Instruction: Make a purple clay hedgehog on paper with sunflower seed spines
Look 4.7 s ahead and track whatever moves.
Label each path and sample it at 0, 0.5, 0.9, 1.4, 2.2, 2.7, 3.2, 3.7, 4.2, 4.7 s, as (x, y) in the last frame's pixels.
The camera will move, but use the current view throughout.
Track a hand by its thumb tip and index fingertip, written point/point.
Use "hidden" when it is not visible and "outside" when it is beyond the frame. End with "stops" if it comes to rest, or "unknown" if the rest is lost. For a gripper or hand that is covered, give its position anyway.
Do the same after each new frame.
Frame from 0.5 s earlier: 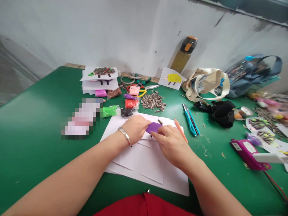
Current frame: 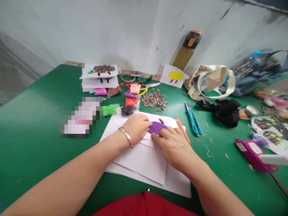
left hand: (149, 127)/(150, 129) (149, 126)/(150, 129) (148, 126)/(151, 129) (148, 126)/(151, 129) (151, 130)/(150, 129) (152, 131)/(150, 129) (152, 133)/(150, 129) (151, 130)/(152, 128) stops
right hand: (159, 141)/(153, 138) (160, 141)/(152, 141) (162, 140)/(154, 141) (159, 144)/(154, 144) (161, 143)/(154, 140) (162, 143)/(156, 142) (161, 145)/(156, 145) (161, 142)/(154, 140) (161, 142)/(154, 140) (163, 143)/(156, 144)

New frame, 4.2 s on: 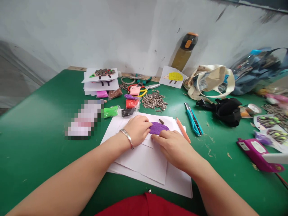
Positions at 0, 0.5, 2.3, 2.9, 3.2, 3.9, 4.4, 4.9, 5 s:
bag of black clay: (128, 112) (128, 112) (128, 111) (139, 114) (142, 117) (145, 117) (143, 121) stops
left hand: (150, 129)/(152, 128) (150, 128)/(152, 128) (130, 109)/(131, 106) (138, 117)/(143, 114) (143, 119)/(148, 118) (145, 116)/(149, 115) (147, 117)/(147, 122) (147, 114)/(148, 118) (147, 114)/(148, 118)
right hand: (161, 142)/(154, 140) (163, 143)/(156, 144) (153, 124)/(147, 128) (153, 117)/(146, 112) (153, 116)/(150, 114) (154, 116)/(151, 120) (156, 117)/(148, 117) (153, 124)/(145, 119) (152, 124)/(145, 119)

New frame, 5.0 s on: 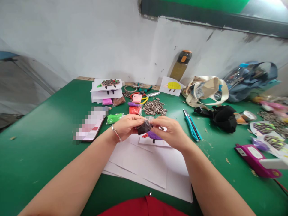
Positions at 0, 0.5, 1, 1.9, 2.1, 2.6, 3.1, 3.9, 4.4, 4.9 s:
bag of black clay: (144, 127) (145, 128) (146, 124) (136, 114) (137, 116) hidden hidden hidden hidden hidden
left hand: (149, 121)/(150, 124) (151, 121)/(151, 127) (153, 117)/(149, 122) (141, 116)/(141, 113) (138, 118)/(139, 114) (146, 121)/(148, 118) (147, 120)/(148, 123) stops
right hand: (153, 129)/(148, 125) (153, 128)/(151, 127) (155, 123)/(152, 126) (160, 117)/(160, 113) (159, 117)/(158, 116) (158, 117)/(157, 116) (157, 118)/(157, 120) (158, 118)/(155, 118) (160, 117)/(157, 115) (157, 121)/(155, 120)

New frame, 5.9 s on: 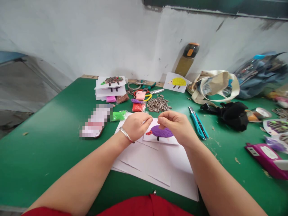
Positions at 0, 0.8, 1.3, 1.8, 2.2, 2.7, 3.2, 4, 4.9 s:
small black clay leg: hidden hidden hidden (164, 123) (164, 125) (163, 126) (163, 128) (171, 127) (172, 133)
left hand: (152, 119)/(153, 123) (152, 118)/(152, 122) (152, 119)/(153, 123) (157, 123)/(158, 124) (163, 127)/(167, 125) (165, 128)/(166, 131) (165, 129)/(165, 133) (161, 121)/(159, 126) (159, 127)/(158, 131)
right hand: (159, 118)/(158, 120) (163, 113)/(162, 112) (164, 111)/(163, 116) (165, 123)/(164, 123) (164, 126)/(159, 123) (164, 127)/(161, 128) (165, 127)/(162, 130) (173, 126)/(170, 128) (172, 136)/(171, 141)

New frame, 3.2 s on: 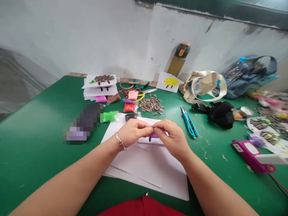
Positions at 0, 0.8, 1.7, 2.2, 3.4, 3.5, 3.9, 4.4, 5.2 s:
small black clay leg: (153, 130) (162, 128) (164, 134) (164, 137) (161, 139) stops
left hand: (156, 130)/(156, 134) (151, 122)/(150, 127) (150, 129)/(150, 133) (152, 134)/(151, 136) (152, 134)/(151, 136) (153, 135)/(151, 136) (152, 142)/(150, 135) (151, 142)/(152, 133) (152, 143)/(150, 138)
right hand: (156, 128)/(153, 132) (164, 127)/(161, 129) (163, 136)/(163, 142) (166, 134)/(160, 140) (165, 138)/(167, 143) (165, 137)/(167, 142) (165, 139)/(168, 144) (165, 139)/(167, 144) (163, 138)/(167, 144)

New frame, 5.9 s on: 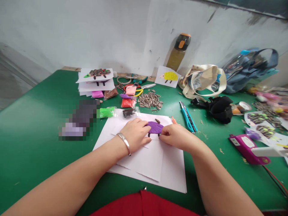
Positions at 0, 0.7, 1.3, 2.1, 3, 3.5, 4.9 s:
smartphone: (81, 119) (81, 119) (81, 119) (81, 119) (86, 115) (88, 113) (87, 120)
right hand: (163, 136)/(169, 140) (163, 137)/(170, 141) (161, 132)/(169, 138) (159, 130)/(169, 138) (156, 131)/(167, 140) stops

